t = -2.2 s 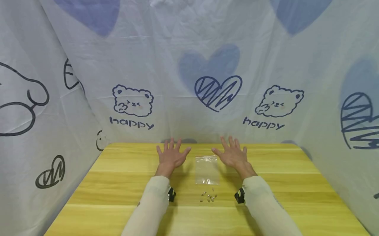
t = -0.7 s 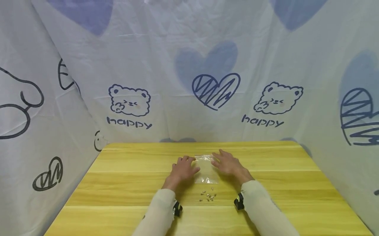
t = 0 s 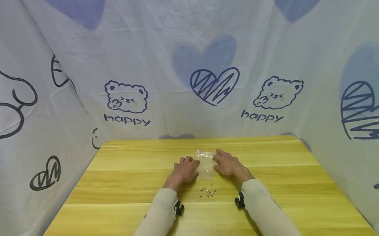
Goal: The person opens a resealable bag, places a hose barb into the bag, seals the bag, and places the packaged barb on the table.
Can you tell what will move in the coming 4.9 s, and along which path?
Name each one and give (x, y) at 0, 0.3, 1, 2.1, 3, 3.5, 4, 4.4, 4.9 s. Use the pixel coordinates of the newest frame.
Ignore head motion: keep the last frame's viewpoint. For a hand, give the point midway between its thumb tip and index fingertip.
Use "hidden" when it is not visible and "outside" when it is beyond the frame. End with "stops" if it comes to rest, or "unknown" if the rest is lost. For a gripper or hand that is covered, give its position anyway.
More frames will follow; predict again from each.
left hand: (198, 163) (195, 163) (199, 164) (200, 165) (204, 163) (207, 161) stops

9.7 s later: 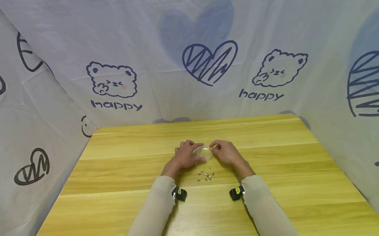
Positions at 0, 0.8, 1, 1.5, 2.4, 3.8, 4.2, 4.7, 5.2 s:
small metal hose barb: (210, 168) (210, 168) (210, 168) (210, 168) (209, 169) (206, 150) hidden hidden hidden
right hand: (208, 147) (210, 153) (208, 158) (208, 165) (205, 167) (205, 151) (206, 151) (207, 151) (210, 159)

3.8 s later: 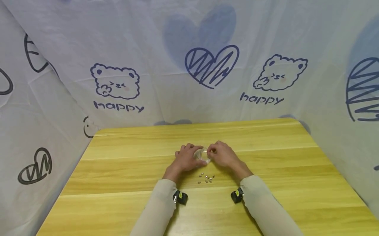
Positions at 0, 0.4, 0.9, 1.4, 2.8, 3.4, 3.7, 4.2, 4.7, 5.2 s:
small metal hose barb: (213, 177) (213, 177) (213, 177) (213, 177) (213, 175) (214, 154) (211, 152) (207, 152) (207, 158) (207, 158)
right hand: (206, 153) (207, 153) (208, 153) (211, 161) (211, 172) (211, 152) (209, 150) (205, 152) (205, 152) (208, 156)

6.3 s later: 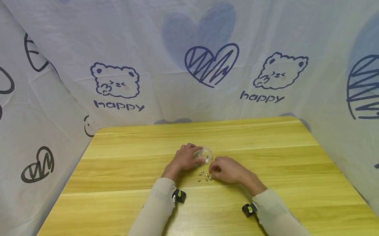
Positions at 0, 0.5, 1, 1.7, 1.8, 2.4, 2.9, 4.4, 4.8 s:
small metal hose barb: (210, 177) (210, 177) (212, 166) (210, 153) (208, 152) (205, 155) stops
small metal hose barb: (210, 180) (210, 180) (210, 180) (210, 180) (210, 180) (210, 180) (210, 180) (210, 179) (212, 161)
right hand: (208, 172) (209, 175) (210, 166) (208, 152) (207, 151) (206, 151) (208, 157) (208, 174) (210, 159)

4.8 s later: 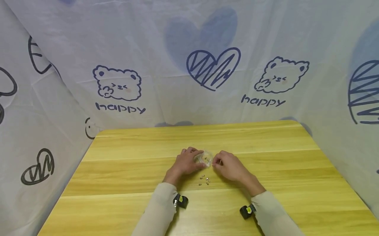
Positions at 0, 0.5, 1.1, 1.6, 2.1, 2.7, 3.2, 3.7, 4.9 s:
small metal hose barb: (213, 164) (211, 158) (207, 156) hidden hidden hidden hidden hidden hidden
small metal hose barb: (207, 179) (207, 179) (207, 179) (207, 179) (207, 179) (207, 179) (208, 178) (208, 178) (209, 156)
right hand: (211, 163) (209, 156) (206, 156) (207, 156) (208, 164) (207, 175) (207, 177) (207, 176) (207, 155)

